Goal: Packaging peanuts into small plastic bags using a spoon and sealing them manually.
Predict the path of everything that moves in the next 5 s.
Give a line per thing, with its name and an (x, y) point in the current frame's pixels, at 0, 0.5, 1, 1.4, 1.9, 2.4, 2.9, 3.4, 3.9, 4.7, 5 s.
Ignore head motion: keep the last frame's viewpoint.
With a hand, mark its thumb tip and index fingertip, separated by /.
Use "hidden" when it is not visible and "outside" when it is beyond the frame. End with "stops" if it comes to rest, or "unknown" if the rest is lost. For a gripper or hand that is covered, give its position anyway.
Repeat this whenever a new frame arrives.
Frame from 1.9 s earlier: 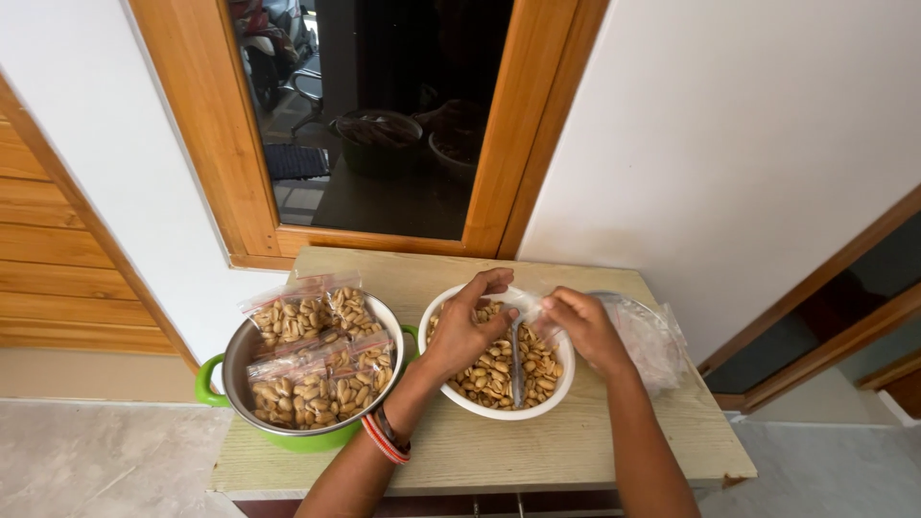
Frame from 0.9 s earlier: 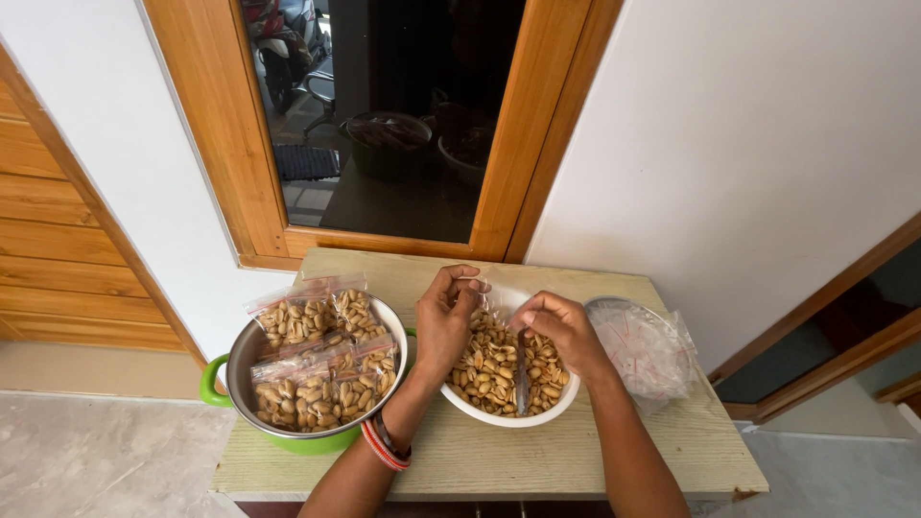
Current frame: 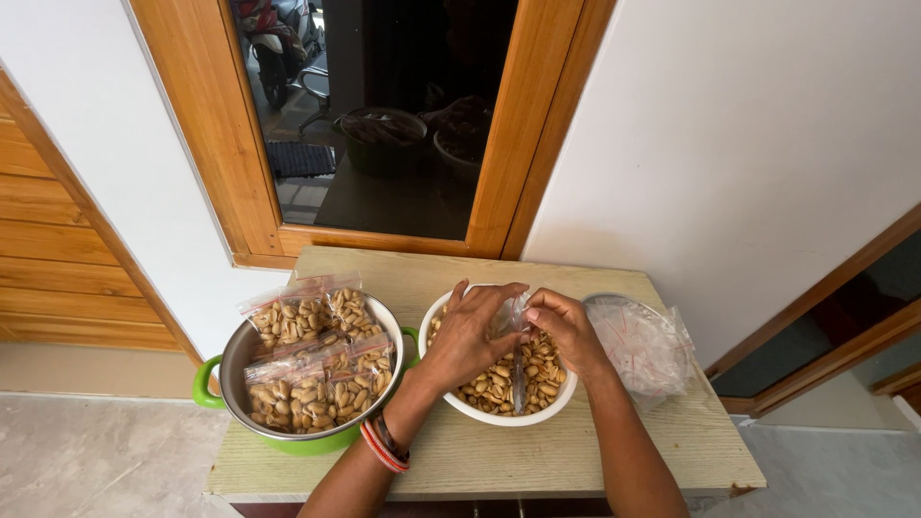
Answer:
small clear zip bag: (508, 317) (480, 293) (484, 294) (487, 301) (482, 301) (488, 306) (488, 307) (502, 315) (510, 315) (476, 305) (479, 305)
metal spoon: (518, 374) (516, 357) (539, 339) (558, 331) (570, 339) (559, 349) (571, 342) (581, 309) (580, 287) (564, 363) (555, 359)
left hand: (518, 343)/(525, 290) (507, 305)/(485, 259) (508, 308)/(488, 263) (506, 317)/(494, 273) (505, 312)/(488, 273) (507, 321)/(494, 273) (506, 323)/(495, 274) (509, 338)/(511, 287) (508, 342)/(513, 288) (504, 312)/(483, 265) (505, 319)/(489, 272)
right hand: (523, 310)/(520, 317) (540, 378)/(521, 362) (541, 348)/(535, 345) (581, 341)/(565, 348) (606, 340)/(584, 351) (594, 331)/(575, 351) (613, 322)/(598, 339) (636, 276)/(614, 299) (612, 244)/(597, 273) (598, 323)/(585, 344) (586, 329)/(570, 346)

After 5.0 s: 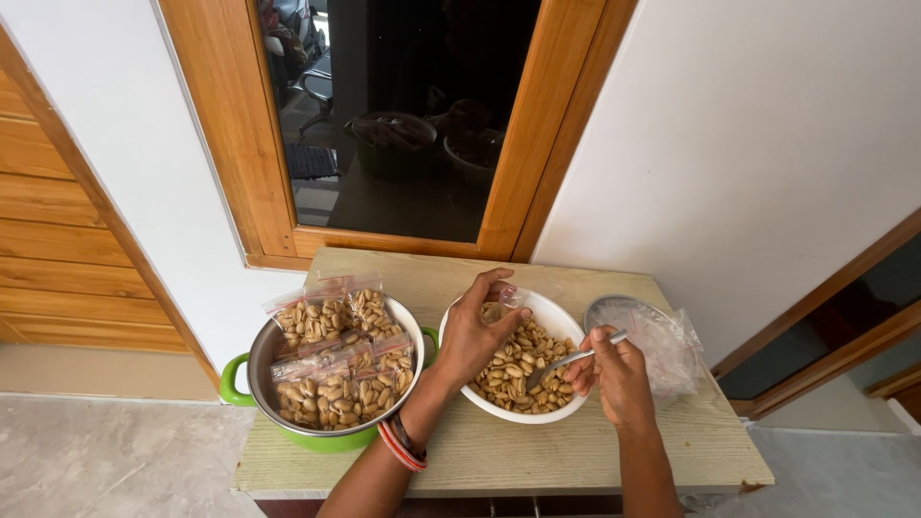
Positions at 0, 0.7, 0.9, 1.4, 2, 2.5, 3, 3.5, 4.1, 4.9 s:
small clear zip bag: (499, 305) (517, 312) (517, 314) (519, 310) (509, 309) (506, 302) (520, 300) (515, 307) (517, 311) (523, 316)
metal spoon: (571, 358) (624, 315) (610, 299) (595, 297) (556, 350) (536, 375) stops
left hand: (526, 318)/(509, 273) (527, 332)/(520, 282) (524, 338)/(523, 285) (522, 336)/(522, 284) (521, 313)/(518, 278) (512, 308)/(518, 276) (519, 310)/(511, 268) (515, 304)/(513, 292) (515, 309)/(517, 301) (523, 311)/(522, 304)
right hand: (601, 329)/(585, 346) (683, 293)/(659, 306) (664, 274)/(642, 288) (628, 284)/(609, 299) (552, 393)/(550, 375) (544, 332)/(540, 310) (510, 320)/(505, 311) (517, 307)/(516, 294) (518, 306)/(518, 302) (521, 311)/(520, 301)

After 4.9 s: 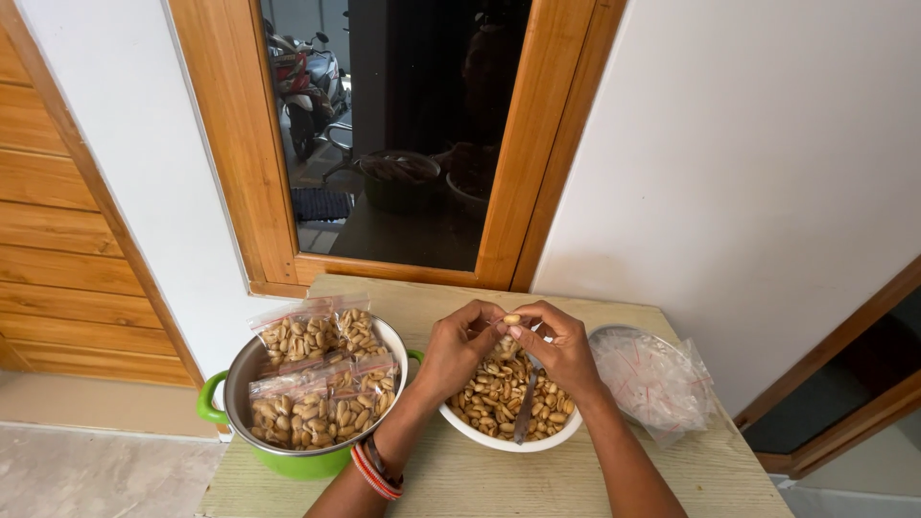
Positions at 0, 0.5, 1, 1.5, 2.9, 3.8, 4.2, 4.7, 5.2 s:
left hand: (508, 326)/(509, 320) (490, 322)/(500, 319) (485, 318)/(502, 315) (498, 337)/(499, 300) (497, 335)/(498, 316) (503, 352)/(500, 315) (505, 354)/(497, 312) (505, 357)/(498, 315) (507, 347)/(503, 329)
right hand: (508, 328)/(508, 318) (517, 321)/(515, 305) (519, 321)/(519, 320) (514, 322)/(512, 316) (499, 345)/(503, 331) (504, 341)/(511, 302) (506, 342)/(509, 299) (508, 346)/(511, 302) (510, 336)/(515, 297)

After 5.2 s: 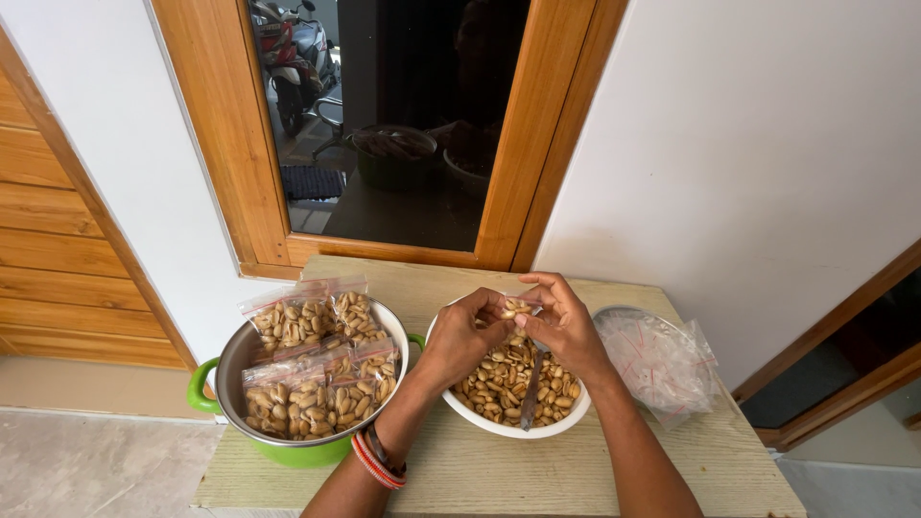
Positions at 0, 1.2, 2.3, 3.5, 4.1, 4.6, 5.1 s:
left hand: (512, 329)/(508, 311) (507, 320)/(507, 312) (505, 314)/(505, 309) (504, 308)/(504, 309) (504, 312)/(507, 306) (486, 293)/(491, 289) (511, 315)/(507, 290)
right hand: (516, 318)/(521, 277) (516, 320)/(513, 310) (521, 307)/(513, 311) (515, 307)/(515, 316) (510, 316)/(513, 315) (515, 313)/(512, 289) (519, 306)/(518, 303)

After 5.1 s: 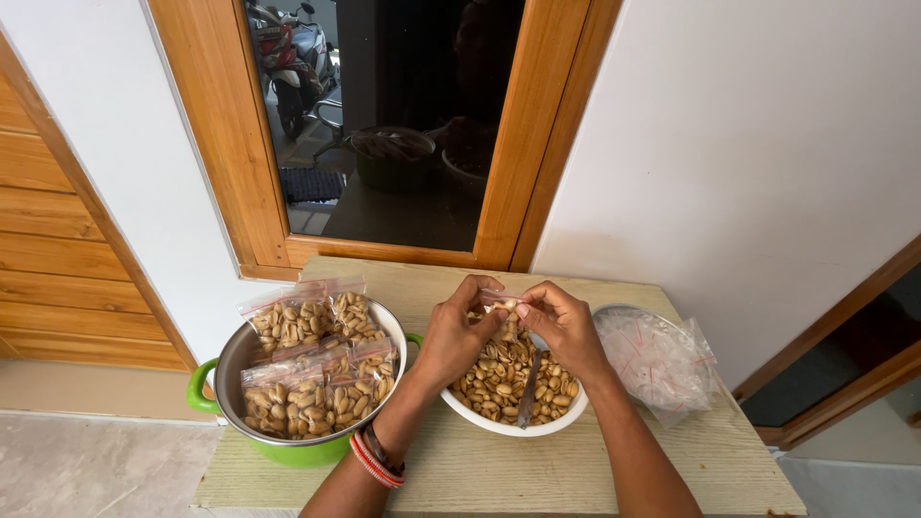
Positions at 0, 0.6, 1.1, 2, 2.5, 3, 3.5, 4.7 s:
small clear zip bag: (502, 315) (505, 313) (505, 309) (510, 301) (507, 301) (511, 302) (512, 299) (505, 294)
left hand: (509, 316)/(505, 290) (509, 335)/(507, 297) (511, 330)/(506, 293) (511, 327)/(500, 311) (511, 320)/(503, 293) (514, 328)/(504, 307) (519, 325)/(503, 316) (507, 318)/(496, 282)

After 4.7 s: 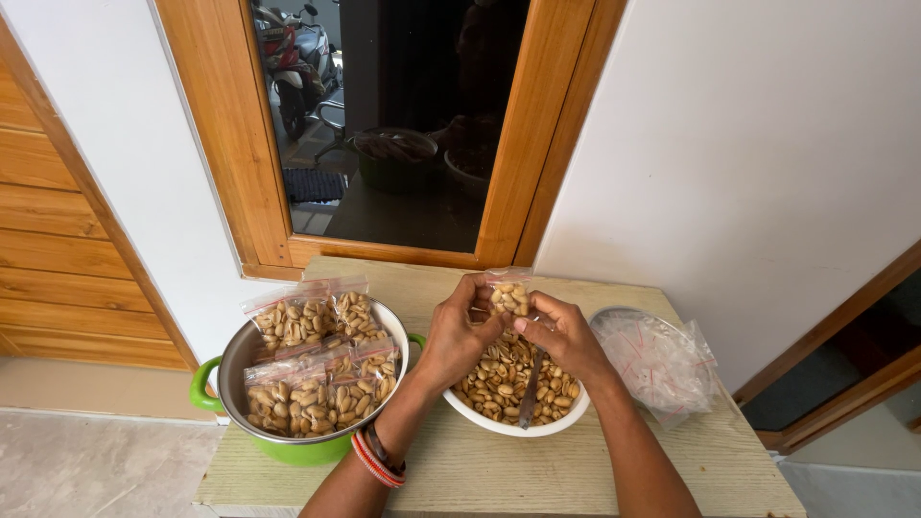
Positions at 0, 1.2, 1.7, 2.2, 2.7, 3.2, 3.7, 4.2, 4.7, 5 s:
small clear zip bag: (508, 295) (508, 292) (512, 293) (509, 290) (459, 323) (314, 308) stops
left hand: (509, 319)/(499, 283) (509, 309)/(505, 286) (513, 307)/(504, 281) (507, 302)/(503, 285) (457, 339)/(456, 312) (315, 325)/(314, 311) (308, 314)/(311, 297) (464, 329)/(468, 316) (512, 297)/(516, 287) (511, 302)/(516, 294)
right hand: (509, 318)/(512, 320) (666, 447)/(573, 416) unknown

